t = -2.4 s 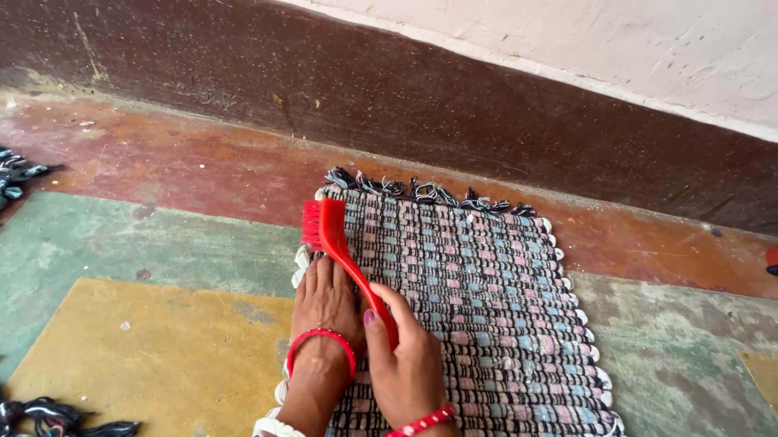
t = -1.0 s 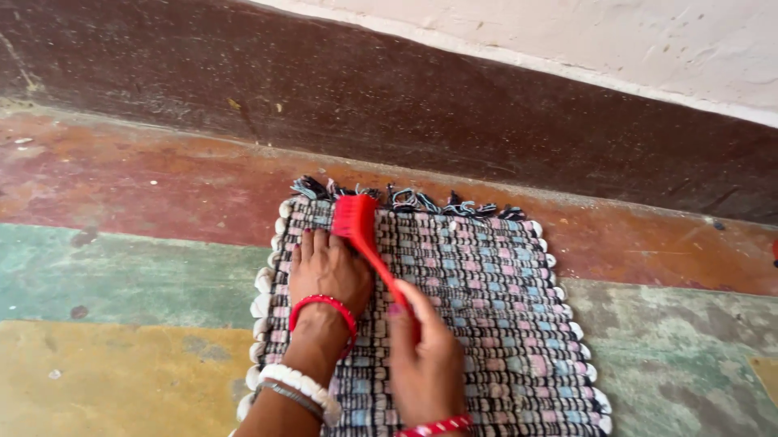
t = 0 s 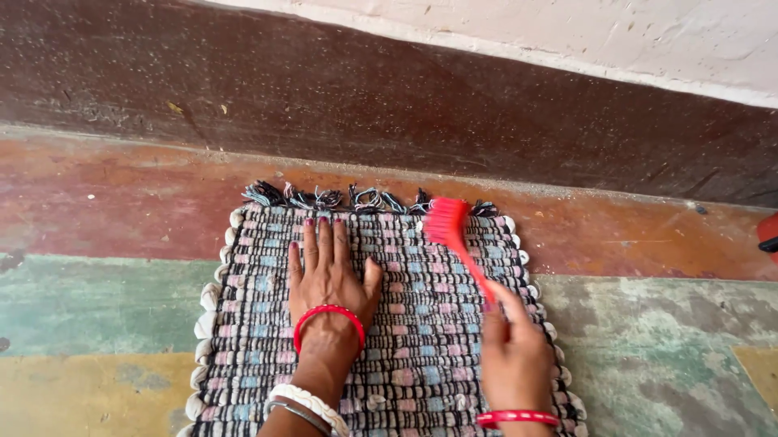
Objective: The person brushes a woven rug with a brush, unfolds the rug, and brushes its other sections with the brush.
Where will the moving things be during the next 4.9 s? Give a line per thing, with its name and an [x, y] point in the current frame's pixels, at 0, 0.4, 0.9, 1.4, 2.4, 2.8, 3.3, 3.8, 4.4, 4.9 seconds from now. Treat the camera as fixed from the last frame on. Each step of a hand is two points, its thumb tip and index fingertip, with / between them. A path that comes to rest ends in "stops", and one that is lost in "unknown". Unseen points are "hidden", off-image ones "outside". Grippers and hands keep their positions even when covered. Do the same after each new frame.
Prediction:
red plastic brush: [470, 265] [408, 271] [534, 268] [521, 272] [446, 306] [512, 310] [357, 316] [337, 303] [363, 287] [407, 292]
left hand: [370, 256]/[334, 212] [368, 253]/[338, 222] [381, 271]/[373, 227] [392, 275]/[363, 225] [339, 314]/[304, 258] [321, 319]/[291, 268] [297, 316]/[272, 280] [287, 318]/[269, 285] [296, 325]/[270, 281] [295, 322]/[277, 267]
right hand: [491, 308]/[493, 280] [438, 316]/[437, 290] [548, 312]/[554, 294] [538, 317]/[539, 290] [463, 362]/[466, 332] [533, 361]/[538, 333] [386, 369]/[382, 336] [361, 359]/[363, 329] [378, 350]/[385, 317] [423, 340]/[432, 311]

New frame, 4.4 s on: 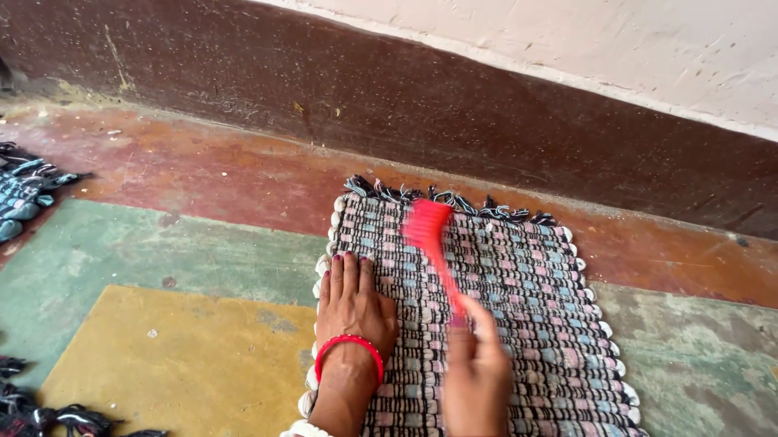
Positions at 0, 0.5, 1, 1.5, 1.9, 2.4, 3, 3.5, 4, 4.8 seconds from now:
red plastic brush: [444, 272] [483, 281] [391, 242] [426, 250] [517, 274] [439, 256] [463, 268] [557, 278] [479, 256] [525, 266]
left hand: [380, 299]/[359, 259] [385, 294]/[371, 247] [386, 288]/[365, 251] [415, 277]/[367, 256] [412, 280]/[407, 242] [423, 272]/[399, 248] [424, 273]/[400, 247] [427, 275]/[440, 245] [447, 274]/[441, 250] [462, 280]/[444, 252]
right hand: [456, 326]/[459, 300] [496, 321]/[502, 300] [410, 276]/[410, 254] [443, 296]/[445, 272] [530, 309]/[530, 290] [458, 284]/[456, 266] [477, 311]/[477, 285] [567, 311]/[571, 293] [502, 289]/[496, 269] [542, 306]/[538, 289]

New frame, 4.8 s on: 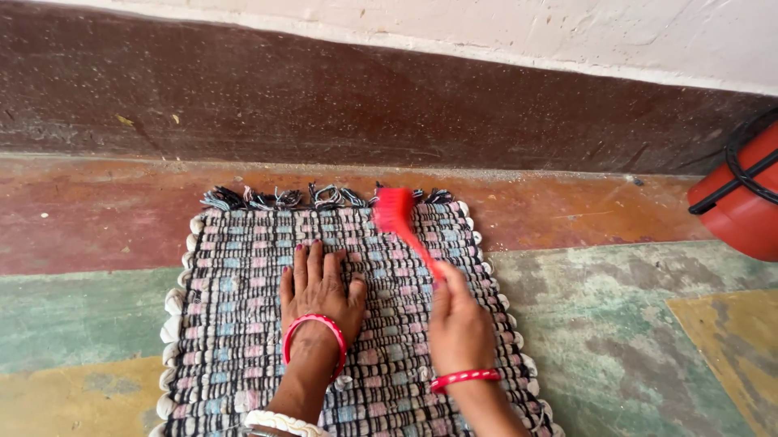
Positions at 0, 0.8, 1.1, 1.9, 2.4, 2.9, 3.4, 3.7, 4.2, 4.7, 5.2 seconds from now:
red plastic brush: [419, 248] [453, 252] [467, 261] [407, 266] [454, 250] [401, 260] [393, 274] [407, 269] [308, 280] [363, 291] [344, 274]
left hand: [355, 278]/[336, 250] [378, 281]/[366, 254] [392, 281]/[369, 251] [410, 278]/[421, 294] [457, 257]/[448, 279] [404, 268]/[408, 294] [395, 286]/[402, 310] [404, 285]/[413, 312] [304, 292]/[313, 318] [361, 306]/[362, 329] [340, 290]/[349, 316]
right hand: [441, 287]/[438, 268] [472, 287]/[468, 266] [483, 306]/[485, 285] [436, 305]/[448, 261] [440, 317]/[450, 270] [447, 302]/[447, 273] [450, 304]/[448, 277] [449, 302]/[447, 277] [451, 302]/[449, 275] [411, 289]/[419, 255] [397, 278]/[419, 242]

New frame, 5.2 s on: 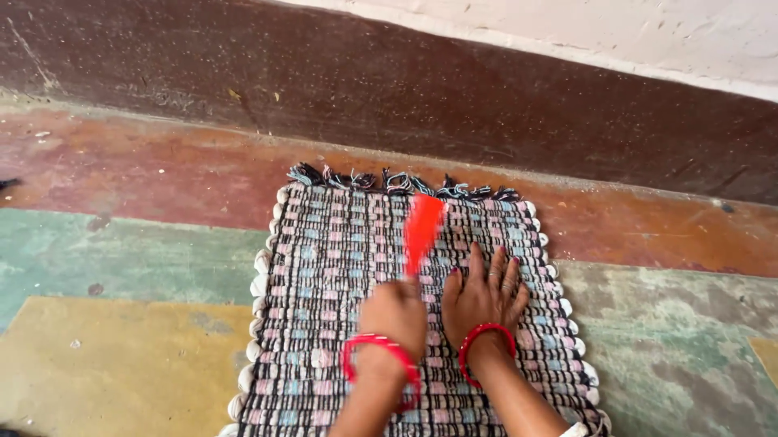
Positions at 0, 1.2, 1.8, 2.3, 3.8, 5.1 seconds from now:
red plastic brush: [413, 263] [309, 268] [312, 283] [345, 263] [343, 240] [301, 271]
left hand: [410, 277]/[412, 303] [308, 278]/[313, 308] [309, 298]/[314, 317] [341, 272]/[349, 300] [343, 251]/[348, 275] [297, 283]/[307, 301]
right hand: [456, 277]/[481, 246] [453, 277]/[476, 249] [420, 274]/[428, 226] [415, 265]/[424, 227] stops

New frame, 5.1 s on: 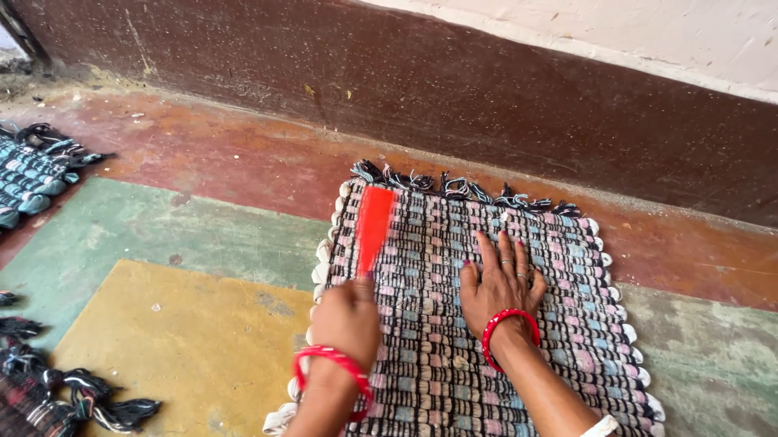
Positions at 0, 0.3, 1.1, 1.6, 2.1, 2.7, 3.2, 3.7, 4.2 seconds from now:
red plastic brush: [366, 262] [415, 268] [424, 275] [512, 275] [394, 246] [460, 263] [544, 289] [464, 247] [470, 245]
left hand: [363, 274]/[367, 293] [411, 285]/[415, 313] [419, 290]/[418, 315] [508, 289]/[503, 309] [399, 259]/[402, 284] [462, 273]/[466, 298] [534, 296]/[532, 326] [463, 263]/[473, 290] [469, 258]/[472, 282]
right hand: [473, 268]/[485, 231] [473, 269]/[484, 234] [525, 259]/[536, 229] [527, 259]/[551, 234] [520, 259]/[538, 228] [562, 265]/[570, 238] stops

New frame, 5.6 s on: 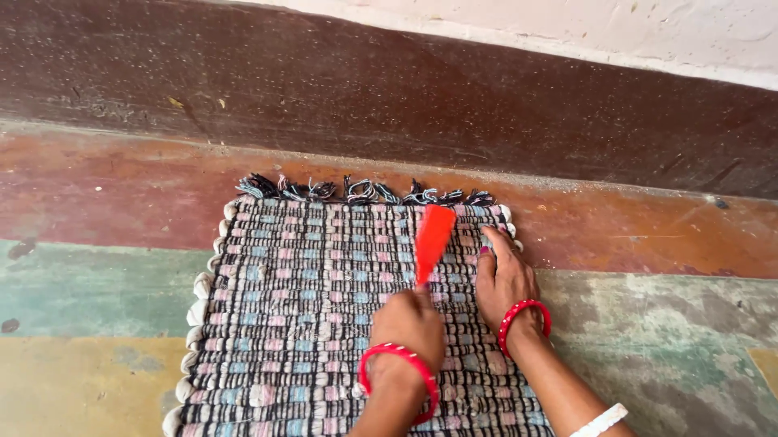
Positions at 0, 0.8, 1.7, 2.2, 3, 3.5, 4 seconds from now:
red plastic brush: [423, 273] [355, 301] [262, 303] [350, 311] [269, 334] [259, 327] [234, 334]
left hand: [419, 292]/[425, 318] [351, 319]/[361, 345] [255, 324]/[266, 350] [343, 330]/[350, 357] [263, 346]/[272, 374] [248, 354]/[264, 375] [225, 358]/[236, 382]
right hand: [490, 251]/[488, 228] [420, 278]/[434, 238] [422, 279]/[435, 239] [419, 282]/[431, 239] [345, 305]/[361, 257] [346, 296]/[366, 250] [348, 294]/[365, 250]

